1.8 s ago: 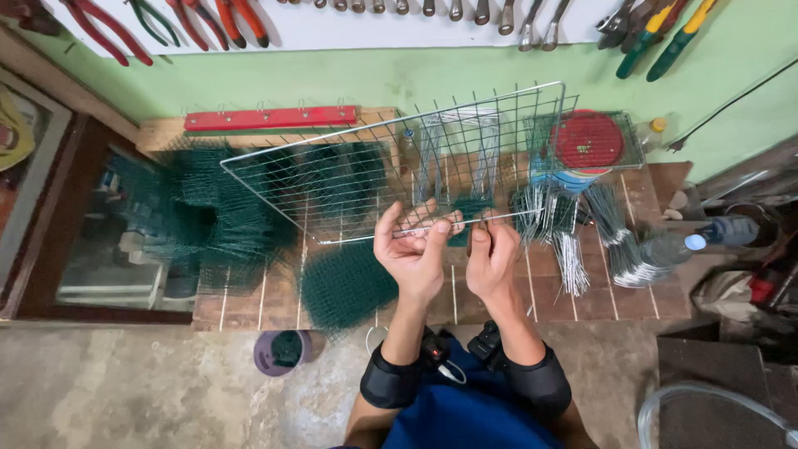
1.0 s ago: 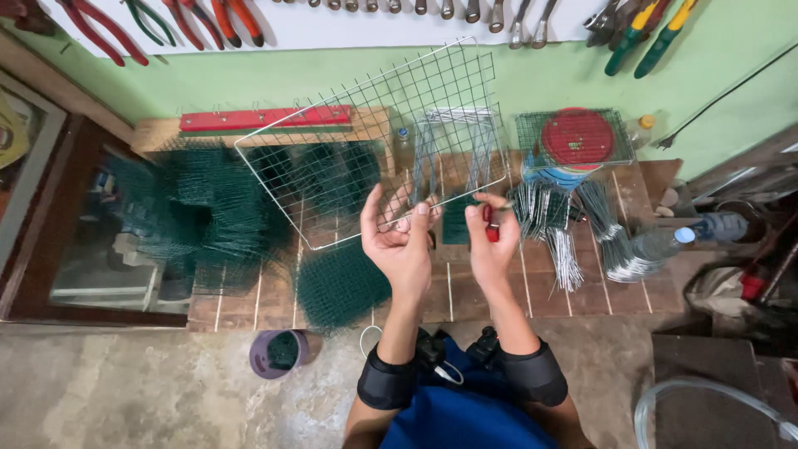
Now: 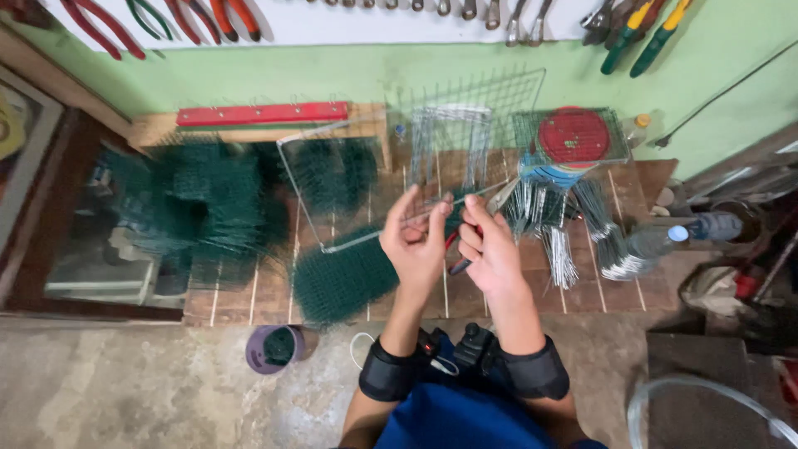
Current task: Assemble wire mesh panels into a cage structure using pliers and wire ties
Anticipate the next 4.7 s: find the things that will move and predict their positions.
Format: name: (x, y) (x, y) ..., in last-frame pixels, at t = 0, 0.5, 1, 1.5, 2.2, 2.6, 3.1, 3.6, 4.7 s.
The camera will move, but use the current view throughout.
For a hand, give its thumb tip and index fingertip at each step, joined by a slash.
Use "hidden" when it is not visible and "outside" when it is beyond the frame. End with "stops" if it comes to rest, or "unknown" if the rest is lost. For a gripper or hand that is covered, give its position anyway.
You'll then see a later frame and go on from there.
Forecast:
green wire mesh panel with silver rectangular frame: (411, 160) (445, 146) (473, 124) (462, 137) (459, 136) (464, 134) (476, 135) (492, 146) (497, 158)
red-handled needle-nose pliers: (484, 222) (518, 221) (541, 212) (541, 216) (543, 216) (546, 217) (521, 232) (514, 239) (509, 226)
left hand: (440, 208)/(414, 186) (457, 214)/(430, 173) (433, 201)/(420, 174) (434, 205)/(417, 172) (432, 208)/(425, 180) (444, 210)/(431, 180) (450, 214)/(438, 182) (467, 221)/(454, 186) (467, 221)/(461, 197)
right hand: (473, 202)/(472, 205) (512, 197)/(506, 200) (529, 197)/(522, 197) (528, 199)/(520, 198) (531, 201)/(527, 202) (535, 200)/(537, 198) (480, 233)/(497, 207) (482, 224)/(496, 218) (488, 217)/(492, 223)

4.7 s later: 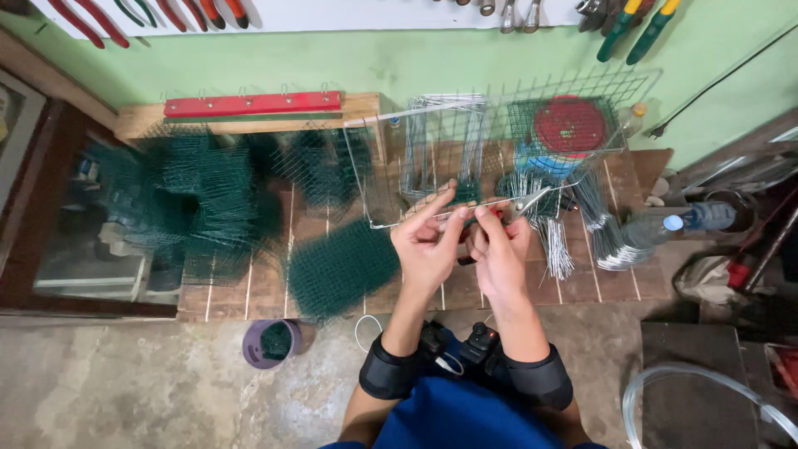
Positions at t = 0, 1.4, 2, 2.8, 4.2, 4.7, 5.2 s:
green wire mesh panel with silver rectangular frame: (489, 150) (449, 156) (448, 132) (450, 127) (381, 147) (403, 138) (401, 150)
red-handled needle-nose pliers: (501, 218) (442, 224) (471, 215) (464, 212) (415, 240) (435, 235) (451, 235)
left hand: (460, 214)/(453, 190) (423, 207)/(417, 189) (428, 202)/(411, 169) (431, 198)/(413, 168) (366, 213)/(352, 186) (380, 209)/(353, 173) (378, 215)/(348, 178)
right hand: (481, 209)/(484, 215) (449, 209)/(440, 234) (453, 209)/(458, 189) (453, 204)/(455, 185) (389, 239)/(403, 230) (413, 226)/(418, 221) (439, 228)/(442, 212)

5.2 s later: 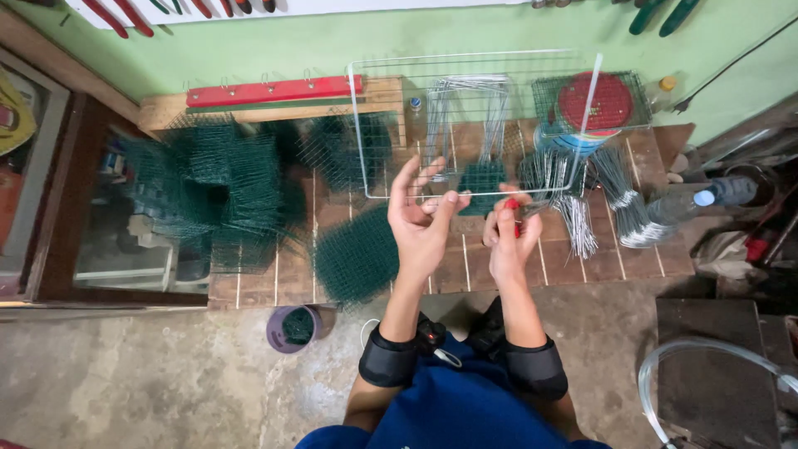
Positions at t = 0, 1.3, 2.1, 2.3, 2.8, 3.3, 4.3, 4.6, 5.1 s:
green wire mesh panel with silver rectangular frame: (471, 128) (527, 135) (531, 127) (530, 127) (505, 136) (479, 153) (518, 131) (529, 129) (512, 137)
red-handled needle-nose pliers: (516, 215) (558, 214) (552, 214) (554, 213) (547, 217) (538, 212) (549, 214) (559, 215) (543, 223)
left hand: (451, 195)/(418, 157) (443, 216)/(439, 171) (421, 190)/(398, 159) (432, 197)/(429, 174) (418, 214)/(396, 150) (361, 179)/(346, 160) (424, 199)/(425, 178) (431, 208)/(426, 165) (416, 201)/(408, 167)
right hand: (505, 207)/(506, 191) (562, 190)/(556, 179) (553, 194)/(554, 176) (557, 192)/(559, 174) (543, 194)/(541, 177) (528, 195)/(523, 183) (549, 192)/(550, 175) (557, 192)/(558, 176) (538, 199)/(540, 182)

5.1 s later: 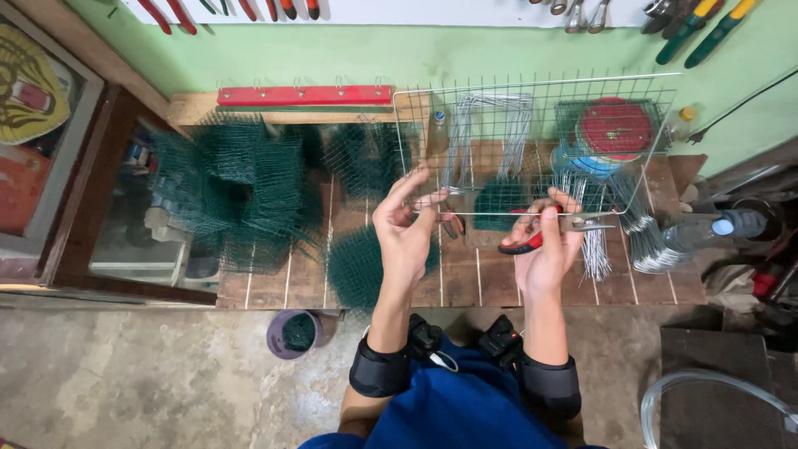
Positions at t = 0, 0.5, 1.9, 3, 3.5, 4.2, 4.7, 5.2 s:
green wire mesh panel with silver rectangular frame: (530, 147) (532, 144) (492, 113) (547, 132) (555, 132) (515, 118) stops
red-handled needle-nose pliers: (555, 233) (561, 231) (540, 232) (510, 235) (511, 236) (515, 220) (483, 224) (479, 225)
left hand: (432, 204)/(427, 170) (444, 211)/(447, 180) (431, 205)/(422, 175) (475, 215)/(468, 180) (479, 216)/(476, 186) (477, 212)/(477, 193) (463, 205)/(455, 178) (463, 207)/(456, 182)
right hand: (552, 209)/(554, 193) (559, 206)/(561, 190) (520, 215)/(533, 219) (494, 218)/(497, 220) (499, 214)/(503, 220) (496, 211)/(494, 207) (486, 214)/(484, 218) (485, 214)/(478, 234)

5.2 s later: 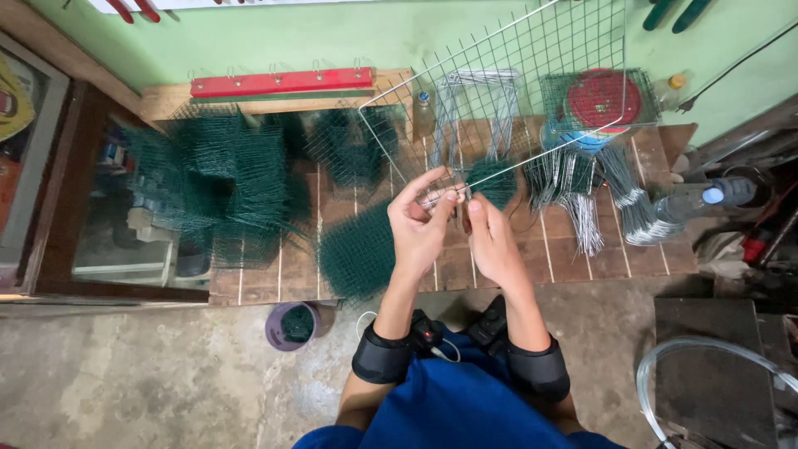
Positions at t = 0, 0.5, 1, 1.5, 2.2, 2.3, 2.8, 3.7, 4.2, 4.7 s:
green wire mesh panel with silver rectangular frame: (501, 100) (525, 127) (525, 113) (536, 120) (537, 122) (528, 109) (512, 97) (479, 93) (507, 134) (470, 192)
red-handled needle-nose pliers: (470, 212) (469, 222) (503, 215) (506, 218) (502, 220) (495, 217) (483, 211) (521, 209) (531, 207) (542, 218)
left hand: (453, 195)/(445, 169) (450, 198)/(454, 182) (456, 202)/(449, 169) (460, 208)/(458, 174) (460, 210)/(456, 175) (457, 205)/(451, 174) (456, 201)/(447, 175) (440, 195)/(426, 163) (421, 191)/(392, 162) (415, 193)/(417, 169)
right hand: (475, 201)/(469, 221) (476, 200)/(463, 228) (477, 208)/(487, 190) (480, 212)/(488, 194) (477, 209)/(485, 191) (476, 205)/(480, 187) (478, 205)/(477, 195) (495, 197)/(499, 193) (519, 196)/(512, 203) (520, 211)/(515, 217)

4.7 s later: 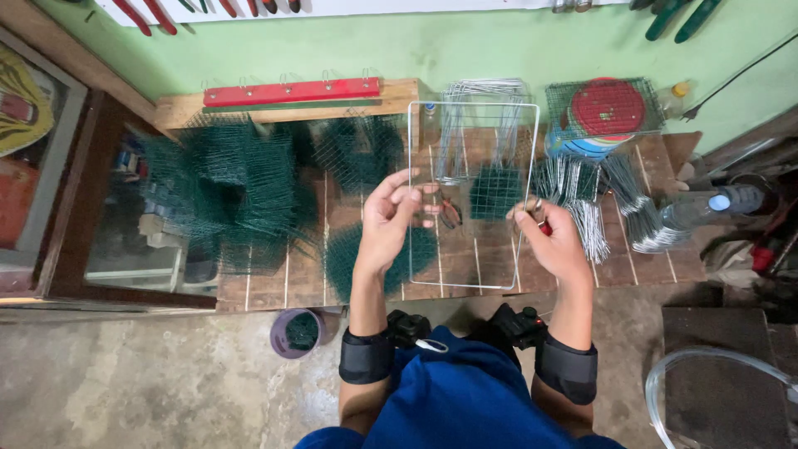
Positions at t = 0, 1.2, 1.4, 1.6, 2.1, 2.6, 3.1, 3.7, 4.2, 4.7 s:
green wire mesh panel with silver rectangular frame: (469, 195) (450, 126) (452, 129) (454, 131) (451, 134) (462, 136) (462, 141) (479, 143) (490, 149) (466, 144)
red-handled needle-nose pliers: (541, 221) (526, 210) (526, 210) (529, 210) (517, 216) (508, 220) (495, 224) (503, 225) (510, 231) (502, 221)
left hand: (415, 195)/(417, 172) (431, 197)/(414, 168) (432, 195)/(421, 179) (438, 195)/(430, 190) (435, 197)/(424, 191) (447, 202)/(437, 201) (454, 206)/(441, 209) (468, 210)/(449, 213) (477, 218)/(458, 217) (467, 210)/(453, 206)
right hand: (519, 214)/(515, 220) (516, 194)/(515, 195) (517, 194)/(515, 195) (520, 192)/(517, 195) (486, 210)/(505, 190) (486, 213)/(507, 185) (470, 212)/(481, 208) (482, 210)/(488, 216) (493, 212)/(500, 218) (492, 206)/(487, 205)

